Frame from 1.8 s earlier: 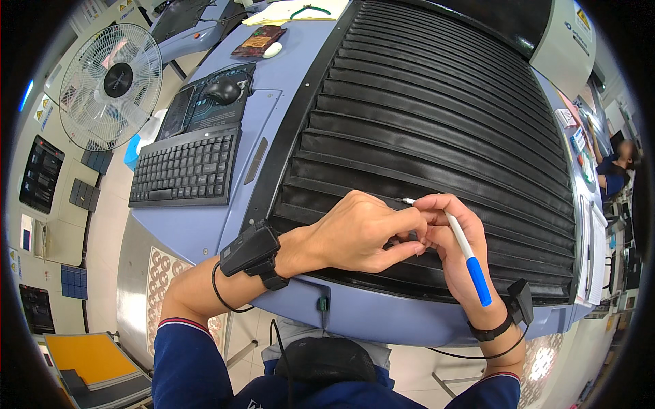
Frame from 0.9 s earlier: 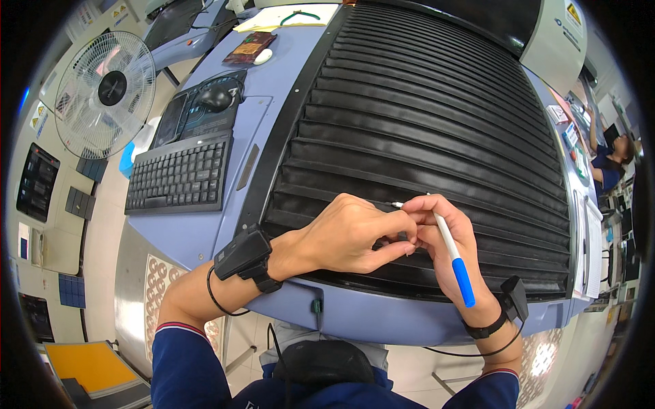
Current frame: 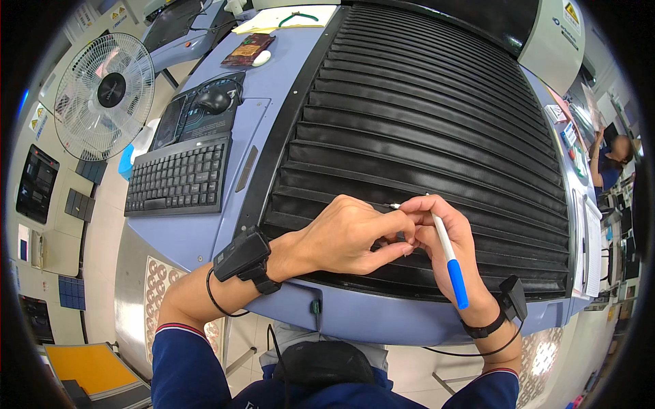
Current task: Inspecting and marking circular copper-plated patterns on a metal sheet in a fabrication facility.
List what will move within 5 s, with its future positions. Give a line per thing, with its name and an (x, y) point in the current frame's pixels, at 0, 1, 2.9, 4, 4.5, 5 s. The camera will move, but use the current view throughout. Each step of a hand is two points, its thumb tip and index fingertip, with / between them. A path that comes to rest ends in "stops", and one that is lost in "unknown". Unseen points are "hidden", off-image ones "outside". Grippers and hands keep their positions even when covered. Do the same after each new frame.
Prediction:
white marker pen with blue cap: (446, 243) (445, 242) (583, 126) (459, 207) (442, 205) (439, 213)
sheet with round copper patterns: hidden hidden (457, 106) (441, 110) (441, 109) (467, 116)
left hand: (403, 249)/(402, 238) (400, 249)/(404, 237) (385, 120)/(363, 81) (334, 164)/(316, 141) (262, 171)/(246, 143) (200, 175)/(194, 153)
right hand: (419, 232)/(401, 207) (418, 232)/(401, 207) (556, 110)/(546, 97) (443, 198)/(455, 176) (427, 201)/(440, 174) (426, 198)/(430, 170)

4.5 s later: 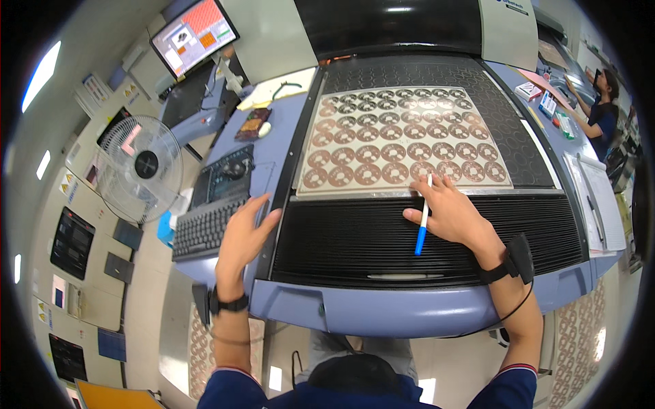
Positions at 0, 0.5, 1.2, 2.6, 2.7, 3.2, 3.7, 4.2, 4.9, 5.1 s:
white marker pen with blue cap: (425, 214) (410, 218) (399, 248) (424, 243) (424, 243) (427, 240) (427, 239) (423, 241) stops
left hand: (276, 213)/(264, 196) (233, 221)/(227, 206) (381, 222)/(381, 218) (384, 212)/(378, 205) (384, 212)/(378, 205) (383, 207)/(377, 202) stops
right hand: (408, 213)/(419, 189) (393, 208)/(396, 187) (388, 228)/(391, 222) (403, 216)/(396, 203) (403, 216)/(396, 203) (407, 216)/(399, 199) (408, 214)/(398, 198) (401, 216)/(395, 198) stops

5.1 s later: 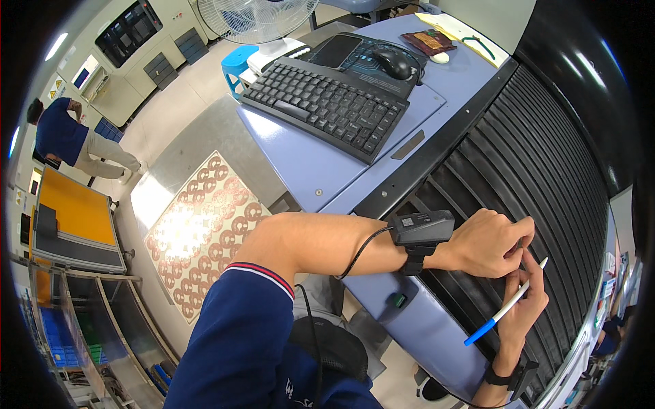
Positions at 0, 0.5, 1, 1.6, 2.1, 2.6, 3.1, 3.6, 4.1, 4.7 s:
white marker pen with blue cap: (508, 306) (509, 305) (506, 306) (505, 306) (506, 306) (513, 298) (493, 292) (493, 276) (498, 281) (533, 277)
left hand: (515, 252)/(517, 241) (515, 251)/(518, 240) (514, 252)/(517, 241) (511, 255)/(513, 244) (510, 253)/(512, 243) (516, 254)/(517, 246) (502, 250)/(505, 245) (501, 243)/(503, 238) (490, 217)/(488, 212) (489, 176)/(487, 163)
right hand: (511, 268)/(522, 251) (513, 272)/(523, 251) (509, 270)/(520, 252) (507, 271)/(518, 254) (509, 269)/(518, 252) (519, 264)/(523, 251) (501, 266)/(508, 254) (501, 259)/(508, 251) (506, 259)/(514, 245) (544, 256)/(551, 246)

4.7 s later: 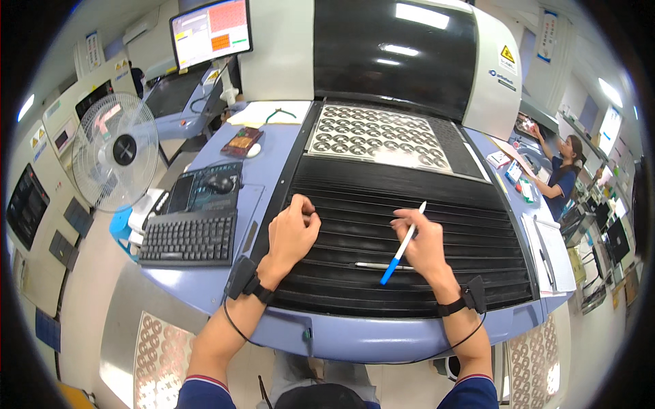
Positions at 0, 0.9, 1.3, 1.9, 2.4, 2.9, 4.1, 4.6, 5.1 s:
white marker pen with blue cap: (404, 243) (420, 300) (489, 313) (463, 314) (459, 316) (478, 315) (500, 310) (503, 310) (539, 351)
sheet with round copper patterns: (379, 136) (313, 196) (302, 261) (304, 266) (299, 263) (309, 265) (170, 381) (178, 381) (205, 365)
left hand: (315, 215)/(309, 208) (341, 256)/(311, 219) (265, 341)/(270, 325) (199, 316)/(205, 297) (190, 312)/(197, 294) (197, 313)/(205, 291) outside outside (237, 397)/(239, 396)
right hand: (399, 224)/(398, 214) (409, 262)/(416, 232) (472, 298)/(464, 290) (429, 311)/(430, 312) (428, 312)/(429, 314) (443, 308)/(443, 310) (482, 295)/(477, 297) (484, 294)/(479, 297) (535, 326)/(534, 314)

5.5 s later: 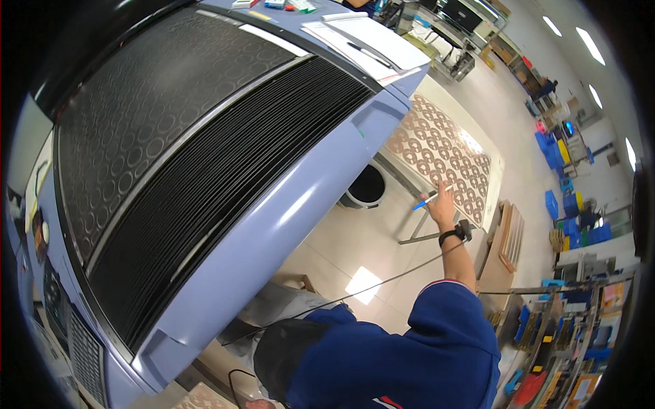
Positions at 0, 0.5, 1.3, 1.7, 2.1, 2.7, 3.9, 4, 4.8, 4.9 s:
white marker pen with blue cap: (433, 197) (554, 198) (467, 167) (367, 224) (275, 254) (144, 214) (149, 212) (149, 212) (193, 249) (202, 256)
sheet with round copper patterns: (442, 153) (536, 120) (253, 9) outside hidden (67, 177) (114, 133) (115, 131) (63, 168) (63, 168)
left hand: (239, 391)/(234, 389) (123, 381)/(120, 376) (122, 361)/(120, 354) (126, 362)/(124, 358) (125, 362)/(123, 357) (129, 362)/(125, 358) (93, 379)/(92, 383) (91, 377)/(90, 382) (164, 254)/(161, 252) (173, 257)/(169, 261)
right hand: (431, 192)/(441, 183) (556, 176)/(549, 172) (439, 78)/(414, 45) (362, 141)/(337, 101) (184, 227)/(172, 174) (127, 230)/(114, 202) (139, 228)/(130, 195) (138, 227)/(129, 194) (171, 247)/(167, 241) (181, 253)/(177, 250)

